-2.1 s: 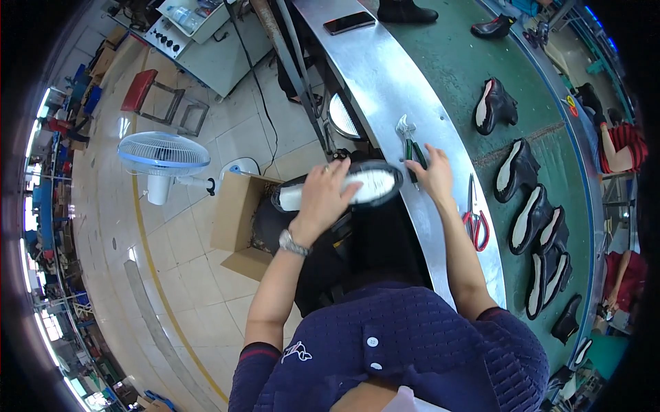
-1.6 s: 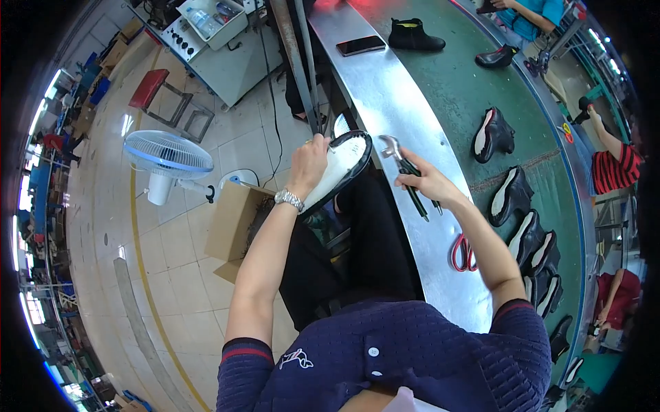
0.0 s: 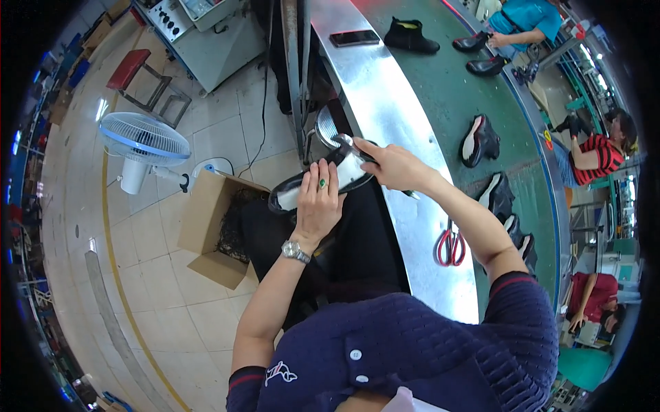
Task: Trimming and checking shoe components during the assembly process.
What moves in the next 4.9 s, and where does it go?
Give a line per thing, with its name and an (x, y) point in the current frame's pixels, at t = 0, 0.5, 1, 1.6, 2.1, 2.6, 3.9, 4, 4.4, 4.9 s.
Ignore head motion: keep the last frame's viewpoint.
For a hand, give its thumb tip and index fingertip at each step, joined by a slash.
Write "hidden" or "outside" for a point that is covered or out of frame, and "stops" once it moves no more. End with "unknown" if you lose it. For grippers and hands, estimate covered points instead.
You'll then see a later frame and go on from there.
black ankle boot with white insole: (325, 179) (326, 176) (327, 174) (324, 171) (319, 173) (310, 195) (297, 243) stops
green-handled lasting pliers: (371, 161) (361, 162) (351, 170) (341, 167) (320, 162) (337, 168) (292, 246) (259, 227) (281, 233) (291, 253)
left hand: (340, 192)/(332, 160) (343, 192)/(333, 164) (346, 189)/(331, 166) (319, 193)/(316, 170) (307, 206)/(291, 175) (301, 220)/(287, 165) (285, 239)/(281, 218) (287, 239)/(281, 219) (291, 246)/(282, 222) (297, 263)/(285, 228)
right hand: (365, 167)/(357, 138) (364, 171)/(357, 142) (357, 182)/(349, 152) (345, 180)/(335, 144) (329, 183)/(325, 147) (348, 182)/(340, 153) (322, 255)/(286, 231) (299, 238)/(258, 213) (310, 234)/(276, 218) (318, 257)/(282, 240)

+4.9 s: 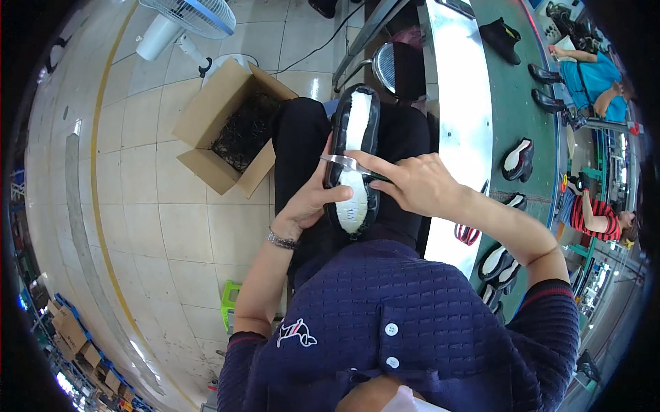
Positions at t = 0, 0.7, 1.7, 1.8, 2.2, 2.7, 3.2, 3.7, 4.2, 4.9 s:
black ankle boot with white insole: (354, 161) (358, 160) (349, 158) (342, 157) (330, 165) (342, 164) (362, 123) (384, 153) (365, 191) (360, 182)
green-handled lasting pliers: (366, 170) (353, 184) (352, 199) (342, 201) (352, 162) (453, 158) (458, 156) stops
left hand: (349, 184)/(335, 142) (347, 190)/(330, 157) (351, 210)/(351, 194) (348, 215)/(347, 195) (331, 194)/(330, 161) (362, 194)/(342, 146) (386, 180)/(357, 93) (379, 209)/(382, 138) (389, 176)/(387, 156) (399, 156)/(388, 151)
right hand: (380, 186)/(350, 151) (379, 196)/(342, 166) (383, 202)/(338, 175) (369, 209)/(330, 172) (353, 175)/(335, 133) (437, 167)/(454, 147) (435, 145)/(441, 123) (435, 151)/(427, 128) (391, 159)/(393, 158) (397, 198)/(394, 141)

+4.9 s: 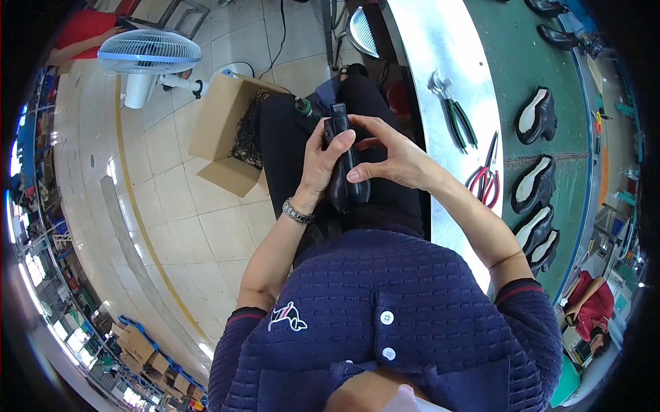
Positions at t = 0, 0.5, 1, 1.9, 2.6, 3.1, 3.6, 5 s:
black ankle boot with white insole: (345, 163) (343, 147) (337, 146) (375, 97) (535, 73) stops
green-handled lasting pliers: (452, 110) (452, 110) (452, 110) (452, 110) (452, 110) (452, 110) (452, 110) (417, 115)
black ankle boot with yellow last: outside outside outside outside outside outside (523, 46) (303, 153)
left hand: (350, 133)/(347, 128) (345, 112)/(347, 111) (338, 113)/(341, 113) (313, 37)/(329, 37) (266, 105)/(252, 105) (275, 101)/(260, 101) (402, 102)/(373, 30) (299, 130)/(299, 119)
right hand: (350, 181)/(349, 117) (336, 143)/(345, 103) (338, 186)/(360, 134) (438, 142)/(459, 92) (478, 3)/outside outside (562, 15)/(563, 29) (412, 108)/(402, 102)

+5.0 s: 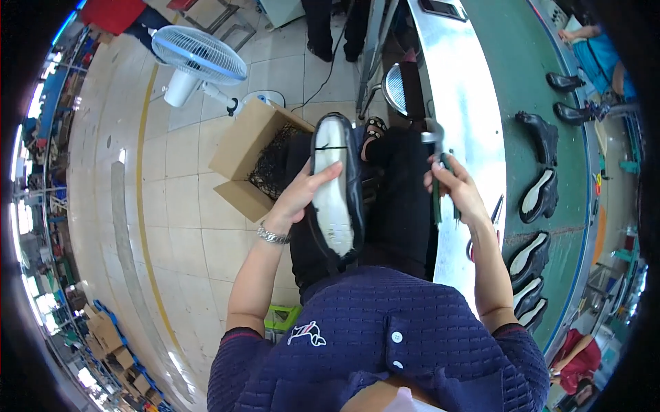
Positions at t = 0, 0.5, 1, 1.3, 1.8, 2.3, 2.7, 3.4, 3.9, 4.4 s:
green-handled lasting pliers: (440, 170) (364, 156) (367, 153) (362, 133) (344, 92) (474, 146) (464, 158) stops
black ankle boot with yellow last: (336, 187) (350, 181) (344, 175) (343, 175) (347, 178) (351, 182) (347, 176) (343, 175) (343, 176) (348, 188)
red-handled scissors: (487, 230) (487, 230) (487, 230) (487, 230) (487, 230) (487, 230) (490, 230) (382, 183) (361, 191) (477, 227)
left hand: (339, 166)/(335, 157) (334, 133)/(325, 126) (326, 135)/(324, 127) (324, 140)/(328, 124) (323, 140)/(331, 127) (335, 146)/(351, 116) (329, 147)/(346, 119) (330, 173)/(315, 154) (331, 168)/(318, 145) (319, 155)/(318, 156)
right hand: (436, 164)/(427, 158) (362, 150)/(364, 131) (368, 160)/(368, 131) (382, 148)/(367, 116) (356, 126)/(341, 77) (465, 154)/(479, 132) (487, 225)/(504, 227) (438, 226)/(407, 219) (376, 214)/(382, 240) (466, 231)/(474, 230)

